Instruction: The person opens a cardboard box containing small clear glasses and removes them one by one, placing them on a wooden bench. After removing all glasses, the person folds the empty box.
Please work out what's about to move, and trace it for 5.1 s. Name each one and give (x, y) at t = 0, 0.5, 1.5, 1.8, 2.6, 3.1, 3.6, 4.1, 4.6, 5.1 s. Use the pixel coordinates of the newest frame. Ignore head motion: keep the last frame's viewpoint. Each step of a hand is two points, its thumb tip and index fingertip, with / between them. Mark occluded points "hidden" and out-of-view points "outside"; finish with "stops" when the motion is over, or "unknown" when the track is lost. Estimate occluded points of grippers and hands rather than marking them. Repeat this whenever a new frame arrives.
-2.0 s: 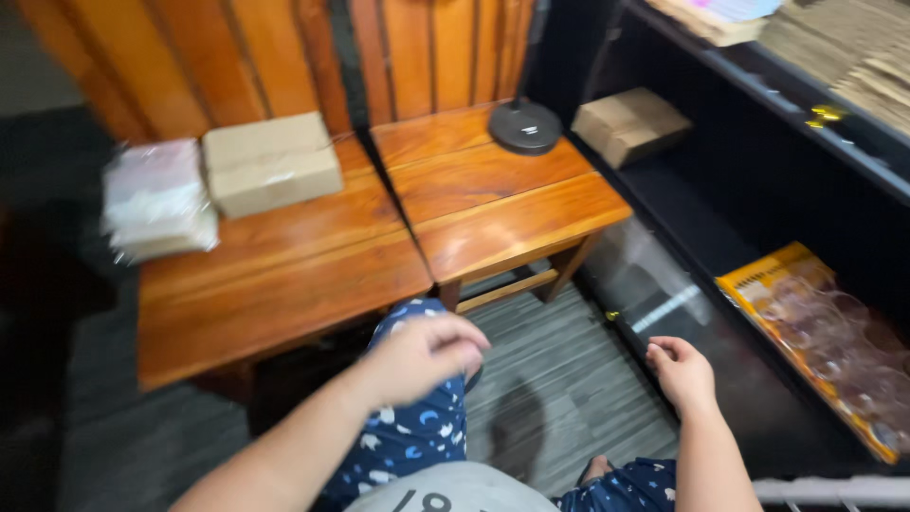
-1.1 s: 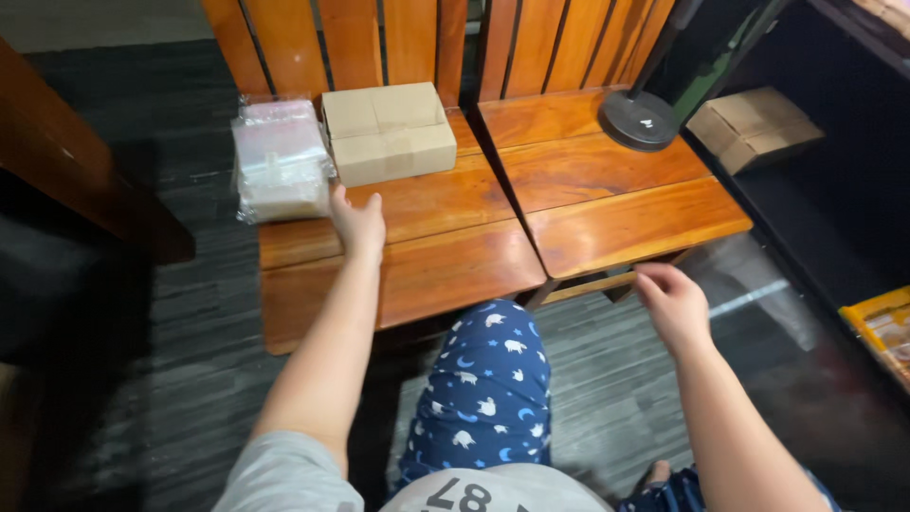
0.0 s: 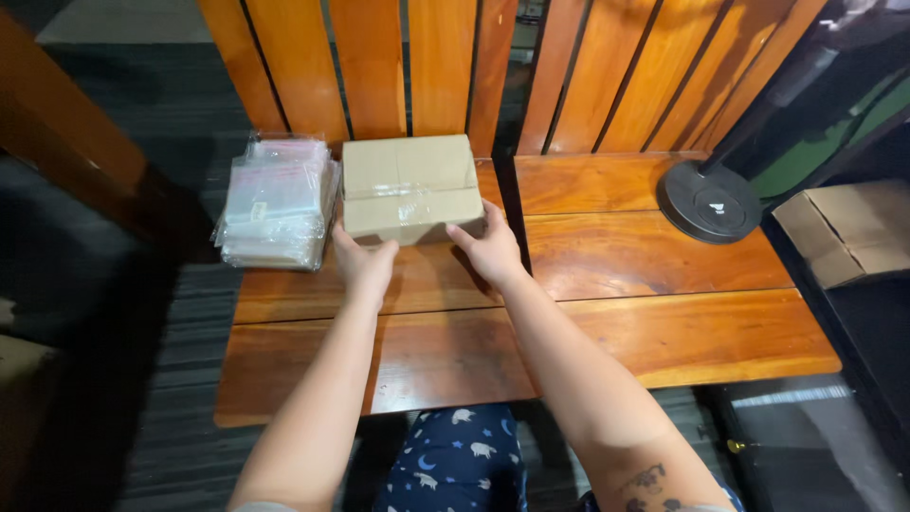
cardboard box with dividers: (411, 188) (497, 258) (519, 285) (518, 284) (512, 274) (517, 278) stops
left hand: (395, 245)/(345, 217) (475, 330)/(423, 290) (476, 330)/(444, 317) (471, 321)/(443, 318) (470, 191)/(461, 202) (486, 249)/(467, 234) (484, 357)/(472, 308) (486, 362)/(483, 310) (489, 360)/(488, 306) (493, 356)/(490, 308)
right hand: (445, 226)/(480, 201) (533, 305)/(574, 286) (591, 315)/(601, 293) (596, 300)/(599, 289) (571, 295)/(577, 279) (568, 350)/(573, 297) (576, 352)/(575, 300) (575, 355)/(576, 301) (575, 358)/(580, 301) (575, 351)/(587, 302)

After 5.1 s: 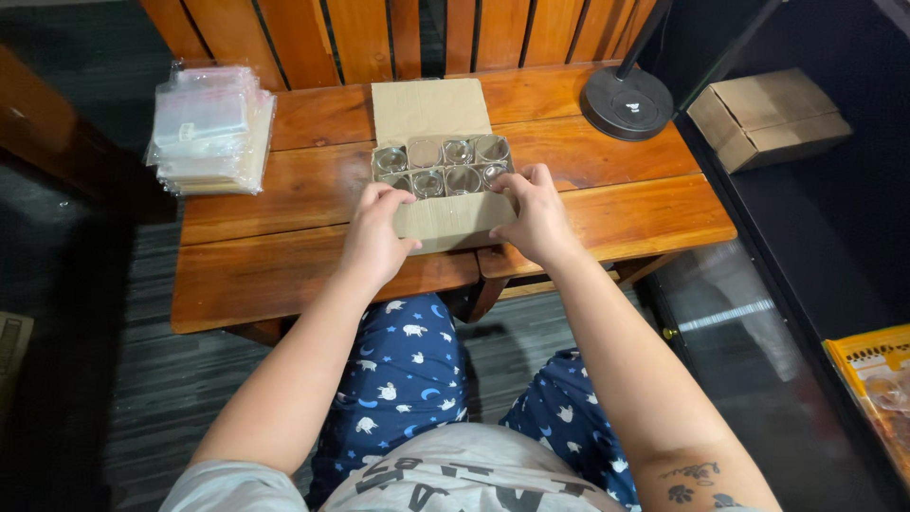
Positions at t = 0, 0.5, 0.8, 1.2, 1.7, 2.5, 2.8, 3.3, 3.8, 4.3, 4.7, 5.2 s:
small clear glass: hidden hidden hidden hidden (507, 210) (507, 210) (507, 210) (507, 210) (509, 210) (510, 205) (564, 177) (648, 176)
left hand: (418, 247)/(410, 203) (380, 207)/(372, 211) (377, 202)/(373, 215) (384, 204)/(379, 214) (389, 282)/(392, 263) (423, 362)/(417, 367) (466, 269)/(470, 250) (493, 220)/(490, 203) (498, 224)/(488, 212) (503, 220)/(496, 191) (558, 187)/(553, 154) (649, 194)/(647, 161)
right hand: (493, 238)/(498, 191) (527, 178)/(533, 184) (519, 176)/(521, 193) (522, 186)/(518, 192) (547, 241)/(542, 240) (510, 324)/(514, 305) (532, 254)/(535, 244) (522, 221)/(515, 198) (518, 231)/(511, 200) (521, 222)/(521, 187) (573, 194)/(583, 156) (648, 191)/(673, 159)

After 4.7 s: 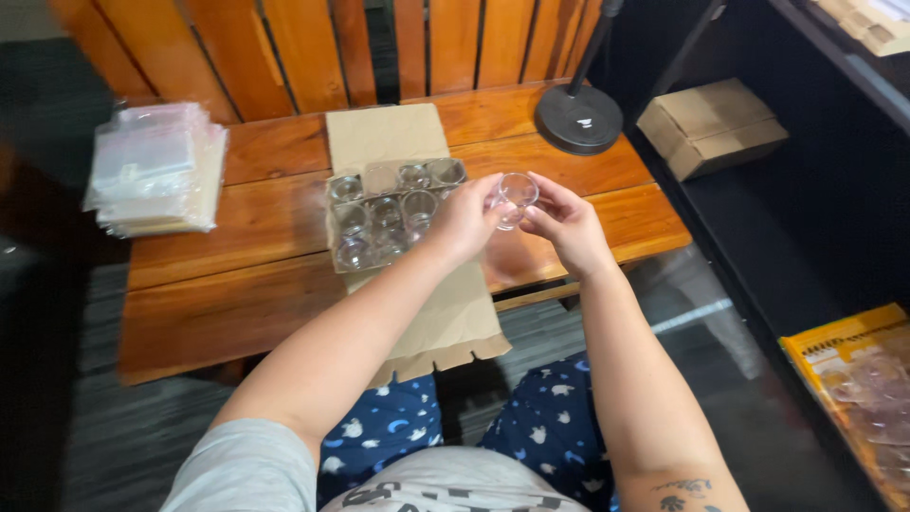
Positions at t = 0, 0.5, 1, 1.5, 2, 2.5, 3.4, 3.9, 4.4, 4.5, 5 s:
small clear glass: (513, 198) (596, 191) (621, 157) (620, 149) stops
small clear glass: (427, 241) (427, 241) (427, 241) (427, 241) (427, 241) (427, 241) (426, 238) (438, 218) (534, 197) (555, 198) (612, 209)
left hand: (509, 208)/(502, 176) (602, 207)/(598, 174) (628, 168)/(617, 143) (626, 163)/(606, 134) (571, 181)/(557, 159) (412, 240)/(410, 227) (422, 260)/(413, 227) (421, 251)/(427, 198) (527, 211)/(504, 159) (549, 213)/(524, 157) (614, 224)/(604, 194)
right hand: (523, 213)/(531, 176) (599, 204)/(621, 173) (624, 164)/(644, 139) (622, 159)/(642, 136) (601, 191)/(609, 178) (472, 234)/(470, 214) (423, 262)/(433, 223) (428, 237)/(443, 203) (537, 214)/(556, 184) (554, 221)/(577, 193) (598, 229)/(630, 196)

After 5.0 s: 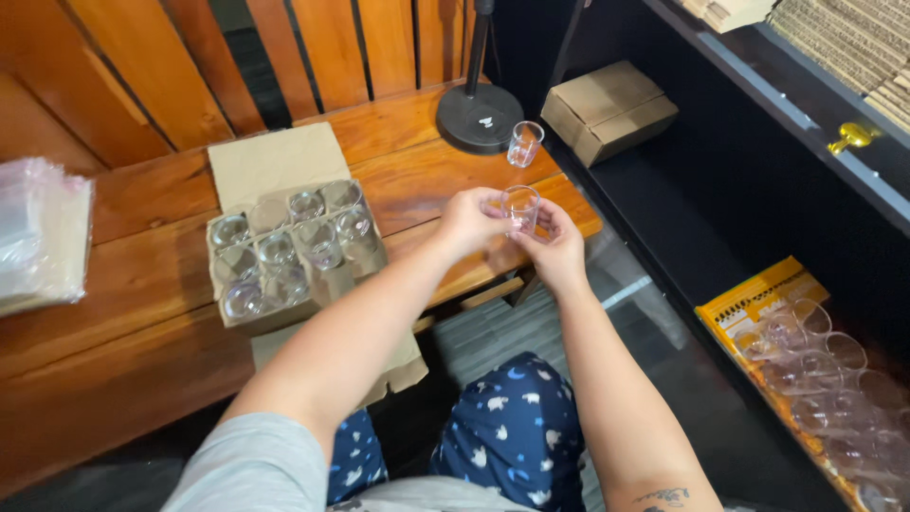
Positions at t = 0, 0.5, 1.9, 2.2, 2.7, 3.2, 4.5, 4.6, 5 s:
small clear glass: (519, 210) (543, 176) (542, 163) stops
left hand: (522, 225)/(510, 195) (551, 197)/(536, 173) (553, 195)/(528, 172) (536, 222)/(528, 208) (372, 262)/(371, 244) (255, 302)/(256, 271) (262, 298)/(255, 274) (261, 299)/(255, 273) (260, 300)/(254, 266)
right hand: (504, 234)/(531, 196) (534, 191)/(555, 164) (536, 189)/(571, 159) (569, 196)/(585, 177) (412, 228)/(421, 204) (301, 288)/(287, 260) (305, 282)/(290, 257) (303, 285)/(288, 262) (299, 286)/(288, 254)

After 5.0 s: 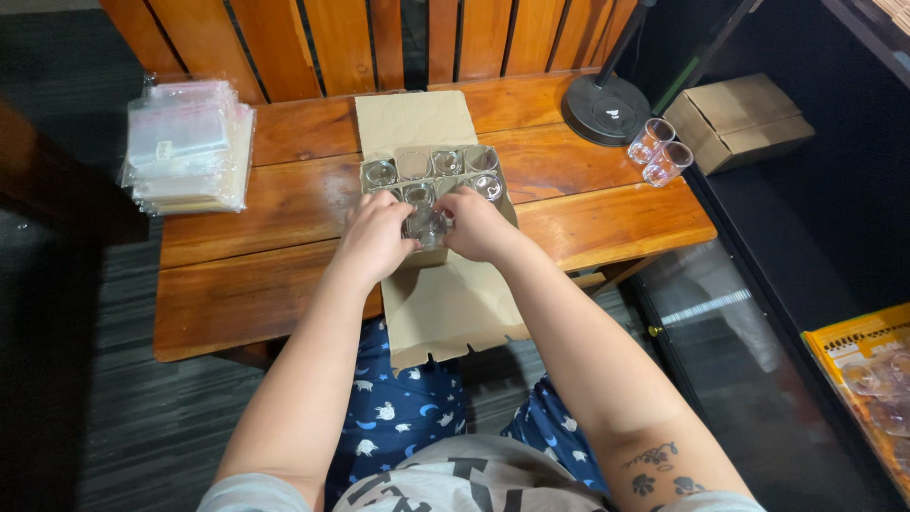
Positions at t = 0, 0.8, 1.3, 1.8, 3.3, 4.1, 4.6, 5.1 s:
small clear glass: (429, 226) (607, 185) (685, 194) (687, 189) (680, 188) stops
small clear glass: (455, 199) (455, 199) (455, 199) (455, 199) (455, 199) (450, 193) (450, 190) (461, 174)
left hand: (415, 246)/(412, 215) (601, 199)/(598, 168) (680, 216)/(671, 188) (693, 218)/(678, 182) (597, 215)/(589, 188) (449, 217)/(436, 182) (445, 212)/(432, 185) (461, 195)/(448, 159)
right hand: (443, 241)/(437, 210) (601, 206)/(635, 163) (683, 206)/(717, 186) (679, 196)/(711, 181) (661, 204)/(672, 194) (465, 218)/(469, 179) (452, 217)/(461, 179) (456, 197)/(473, 160)

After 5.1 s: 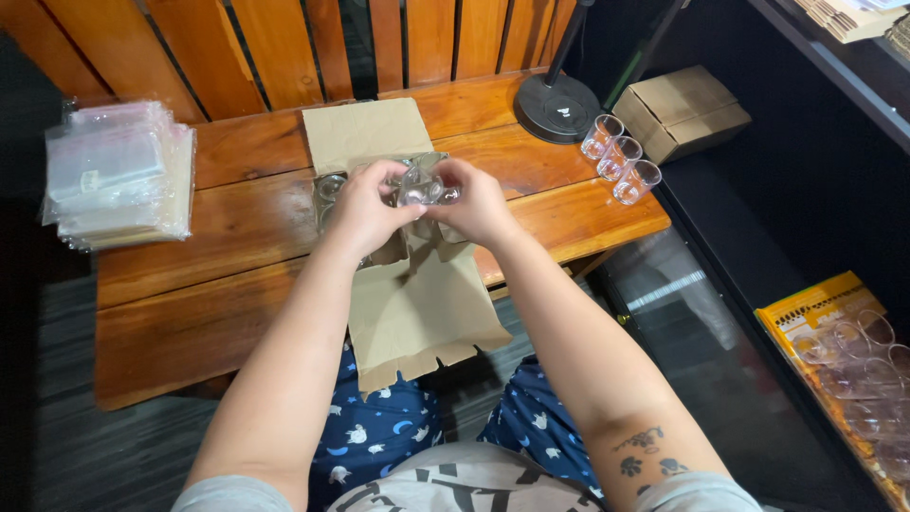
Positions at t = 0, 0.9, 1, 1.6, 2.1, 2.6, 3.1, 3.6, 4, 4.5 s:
small clear glass: (419, 189) (573, 180) (577, 175) (575, 154) (579, 146) stops
left hand: (421, 212)/(405, 175) (582, 198)/(566, 167) (585, 193)/(570, 164) (585, 167)/(568, 142) (589, 172)/(566, 155) (593, 173)/(570, 152) (564, 173)/(543, 151) (442, 217)/(435, 195) (439, 219)/(429, 196) (433, 214)/(431, 198)
right hand: (416, 214)/(431, 174) (569, 200)/(597, 172) (574, 192)/(601, 170) (574, 168)/(598, 152) (568, 166)/(590, 158) (568, 165)/(590, 155) (540, 175)/(546, 169) (459, 218)/(464, 187) (448, 224)/(442, 193) (443, 223)/(440, 188)

